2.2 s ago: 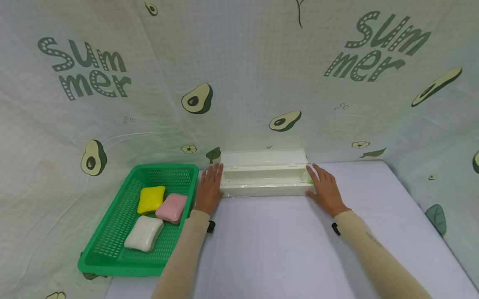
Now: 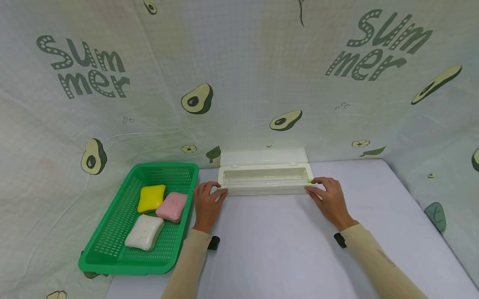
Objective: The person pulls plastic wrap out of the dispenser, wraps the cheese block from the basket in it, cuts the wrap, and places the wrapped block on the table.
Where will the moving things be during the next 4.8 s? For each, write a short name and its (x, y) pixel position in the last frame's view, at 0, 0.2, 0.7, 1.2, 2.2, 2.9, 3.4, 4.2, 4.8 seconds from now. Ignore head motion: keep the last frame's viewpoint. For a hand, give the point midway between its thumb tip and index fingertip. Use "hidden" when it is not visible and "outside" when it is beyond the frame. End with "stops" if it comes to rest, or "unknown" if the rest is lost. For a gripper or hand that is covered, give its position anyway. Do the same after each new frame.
clear plastic wrap: (266, 184) (266, 184) (266, 187) (267, 188) (268, 191) (268, 192) stops
left hand: (227, 192) (226, 194) (226, 198) (225, 201) (224, 201) (224, 203) (223, 203) stops
right hand: (311, 192) (312, 193) (315, 197) (316, 198) (320, 201) (322, 202) (325, 202) (329, 203) (331, 204)

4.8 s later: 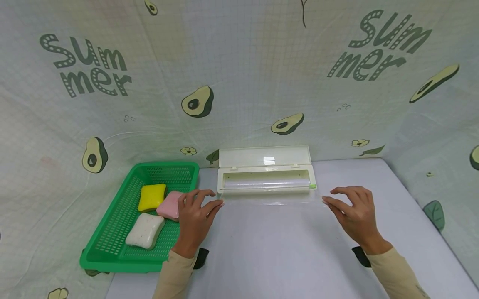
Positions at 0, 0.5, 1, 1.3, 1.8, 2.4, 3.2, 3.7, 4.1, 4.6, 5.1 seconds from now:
clear plastic wrap: (270, 193) (270, 194) (271, 195) (271, 195) (272, 197) (272, 198) (273, 199) (274, 199) (274, 201) (274, 203) (274, 219)
left hand: (221, 204) (220, 205) (220, 206) (220, 208) (218, 209) (217, 209) (213, 211) (212, 212) (211, 214) (210, 220) (217, 255)
right hand: (331, 202) (334, 204) (336, 205) (338, 205) (341, 207) (345, 210) (350, 210) (354, 212) (354, 213) (357, 218) (348, 250)

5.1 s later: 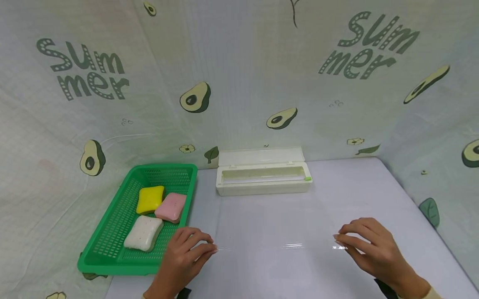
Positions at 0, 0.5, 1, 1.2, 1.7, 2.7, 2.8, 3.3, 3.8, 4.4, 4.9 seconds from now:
pink cheese block: (171, 207) (171, 207) (171, 207) (171, 207) (171, 207) (171, 207) (171, 207) (171, 207) (171, 207) (181, 204) (181, 206)
left hand: (215, 254) (224, 273) (225, 271) (225, 272) (227, 275) (220, 272) (219, 271) (206, 249) (174, 219) (176, 211) (180, 211)
right hand: (344, 245) (329, 266) (324, 266) (323, 267) (320, 266) (319, 268) stops

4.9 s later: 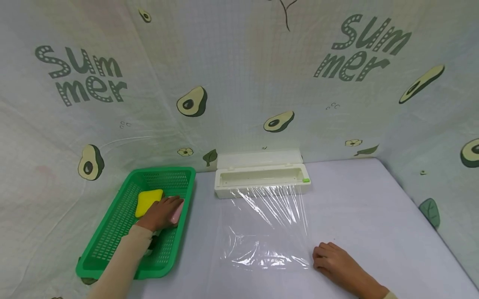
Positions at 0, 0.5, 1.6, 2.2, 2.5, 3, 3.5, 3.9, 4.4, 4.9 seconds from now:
pink cheese block: (174, 211) (172, 208) (169, 196) (199, 202) (230, 216) (260, 234) (264, 239) stops
left hand: (179, 214) (174, 207) (170, 198) (202, 207) (236, 220) (268, 238) (275, 243) (278, 246) (238, 268) (230, 264)

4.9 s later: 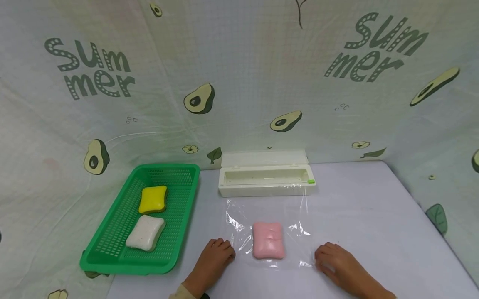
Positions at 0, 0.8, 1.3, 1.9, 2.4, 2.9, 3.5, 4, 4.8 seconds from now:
pink cheese block: (268, 240) (268, 240) (268, 240) (267, 236) (268, 229) (266, 217) (263, 208) (265, 204) (267, 203)
clear plastic wrap: (268, 226) (268, 223) (267, 224) (267, 225) (267, 217) (266, 210) (264, 206) (265, 203) (266, 203)
left hand: (233, 263) (232, 255) (240, 250) (265, 251) (269, 241) (269, 235) (266, 218) (264, 208) (265, 206)
right hand: (321, 272) (316, 253) (310, 248) (278, 249) (279, 233) (276, 215) (271, 204) (272, 203) (273, 201)

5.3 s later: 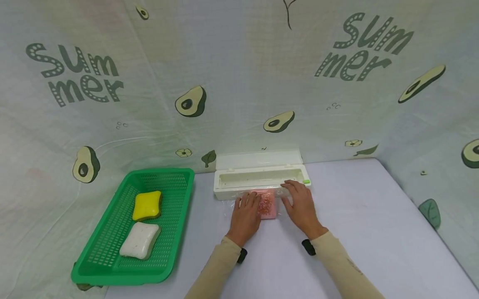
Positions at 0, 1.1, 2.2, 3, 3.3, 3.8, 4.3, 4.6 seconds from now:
left hand: (260, 208) (297, 186) (310, 181) (303, 183) stops
right hand: (284, 192) (305, 183) stops

